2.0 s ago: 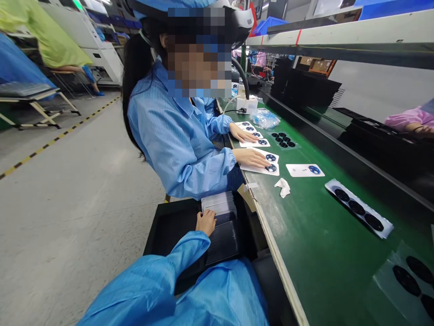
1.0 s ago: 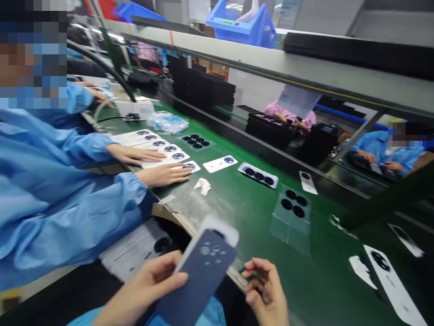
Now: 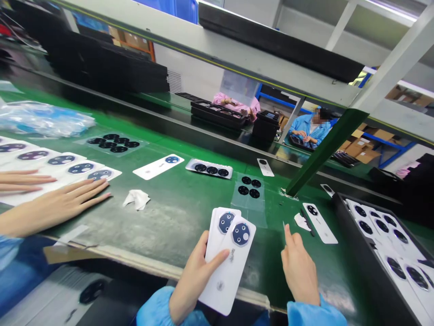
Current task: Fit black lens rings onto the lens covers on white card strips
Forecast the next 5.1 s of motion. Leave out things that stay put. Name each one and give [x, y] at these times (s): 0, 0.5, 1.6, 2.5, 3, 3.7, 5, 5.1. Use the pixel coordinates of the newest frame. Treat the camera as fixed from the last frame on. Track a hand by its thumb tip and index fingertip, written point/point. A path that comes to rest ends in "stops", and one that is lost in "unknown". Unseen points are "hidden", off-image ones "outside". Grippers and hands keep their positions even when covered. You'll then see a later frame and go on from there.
white phone back cover: [276, 264] [285, 259] [287, 265] [293, 252] stops
white phone back cover: [229, 265] [252, 267] [258, 251] stops
white phone back cover: [220, 231] [229, 256] [237, 247] stops
white phone back cover: hidden [217, 260] [204, 235] [197, 245] stops
left hand: [230, 246]/[222, 239] [226, 240]/[225, 246] [223, 240]/[220, 233] [252, 246]/[261, 245] [247, 252]/[252, 249] [206, 221]/[213, 220] [259, 254]/[261, 245] [291, 267]/[290, 256]
right hand: [287, 247]/[286, 227] [266, 244]/[266, 240] [298, 248]/[289, 243] [292, 244]/[287, 241] [254, 226]/[245, 224] [247, 230]/[239, 227] [305, 230]/[306, 244] [300, 254]/[301, 269]

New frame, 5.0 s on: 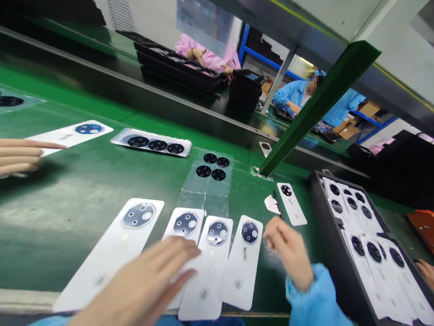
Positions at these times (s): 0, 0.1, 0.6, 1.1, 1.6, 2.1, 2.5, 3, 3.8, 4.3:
left hand: [192, 273]/[202, 254] [235, 288]/[240, 265] [267, 285]/[261, 301] [277, 274]/[262, 310] [238, 254]/[249, 251] [240, 253]/[249, 250] [244, 255]/[248, 251] [244, 255]/[249, 251] [241, 255]/[249, 251] [236, 246]/[246, 243]
right hand: [267, 227]/[267, 243] [255, 260]/[255, 275] [275, 291]/[260, 276] [272, 287]/[272, 287] [270, 235]/[268, 238] [261, 232]/[260, 232] [259, 233]/[251, 237] [260, 231]/[253, 236] [258, 228]/[253, 235] [261, 222]/[255, 227]

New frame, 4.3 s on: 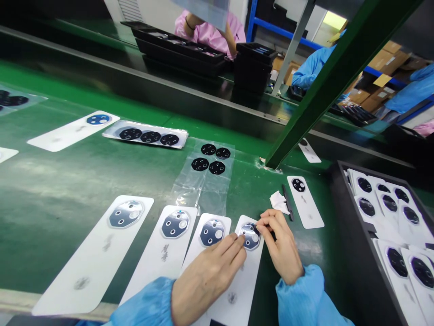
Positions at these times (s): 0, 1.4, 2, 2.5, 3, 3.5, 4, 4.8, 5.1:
small black piece: hidden hidden hidden hidden hidden [246, 251] [226, 240] hidden hidden
left hand: [229, 255]/[244, 250] [231, 260]/[243, 250] [233, 262]/[243, 250] [232, 262]/[243, 249] [194, 280]/[216, 273] [184, 272]/[203, 260] [187, 273]/[205, 261] [185, 275]/[206, 260] [187, 276]/[205, 264]
right hand: [262, 226]/[256, 230] [257, 226]/[246, 234] [254, 228]/[245, 236] [254, 225]/[248, 233] [278, 218]/[278, 233] [248, 252]/[247, 255] [227, 242]/[225, 242] [215, 239]/[207, 249] [219, 238]/[208, 246]

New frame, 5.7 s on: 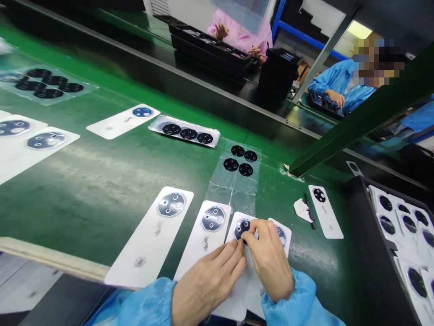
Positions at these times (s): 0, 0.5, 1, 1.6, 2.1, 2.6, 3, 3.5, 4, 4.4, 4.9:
small black piece: hidden [280, 229] [262, 230] hidden hidden hidden [262, 230] [236, 238] [217, 224] hidden hidden
left hand: [236, 265]/[243, 256] [226, 256]/[236, 251] [228, 250]/[237, 245] [230, 253]/[236, 246] [229, 254]/[237, 246] [229, 255]/[237, 246] [204, 262]/[219, 256] [190, 252]/[205, 244] stops
right hand: [253, 236]/[243, 242] [283, 221]/[280, 240] [263, 229]/[259, 229] [249, 229]/[239, 234] [250, 227]/[238, 233] [248, 225]/[239, 231] [268, 224]/[261, 241] [237, 235]/[237, 240] [221, 227]/[218, 226] [216, 228]/[208, 233] [218, 224]/[207, 229]

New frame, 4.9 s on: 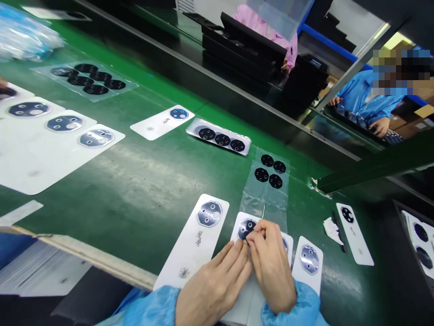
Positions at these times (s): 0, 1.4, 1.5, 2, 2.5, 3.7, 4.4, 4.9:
white phone back cover: [194, 243] [194, 243] [194, 243] [194, 243] [194, 243] [194, 243] [200, 235] [197, 250]
small black piece: hidden [278, 240] [273, 241] [257, 232] hidden hidden [251, 238] [231, 226]
left hand: [243, 272]/[251, 258] [229, 256]/[241, 249] [229, 256]/[240, 249] [235, 260]/[244, 248] [235, 260]/[243, 248] [234, 258]/[242, 249] [196, 258]/[213, 255] [180, 241]/[198, 237]
right hand: [259, 238]/[248, 242] [283, 234]/[279, 249] [278, 236]/[277, 240] [258, 233]/[255, 235] [252, 230]/[245, 235] [253, 226]/[243, 233] [253, 232]/[251, 237] [236, 220]/[230, 224]

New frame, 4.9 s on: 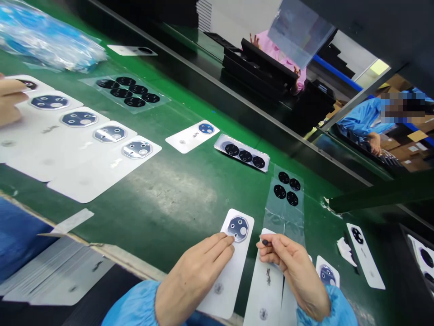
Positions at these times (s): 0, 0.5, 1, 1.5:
white phone back cover: [231, 264] [230, 266] [233, 255] [233, 255]
small black piece: [265, 243] [260, 240] [246, 234] hidden
right hand: [272, 238]/[261, 240] [260, 236]/[259, 237] [248, 236]/[244, 236] [245, 230]/[237, 236]

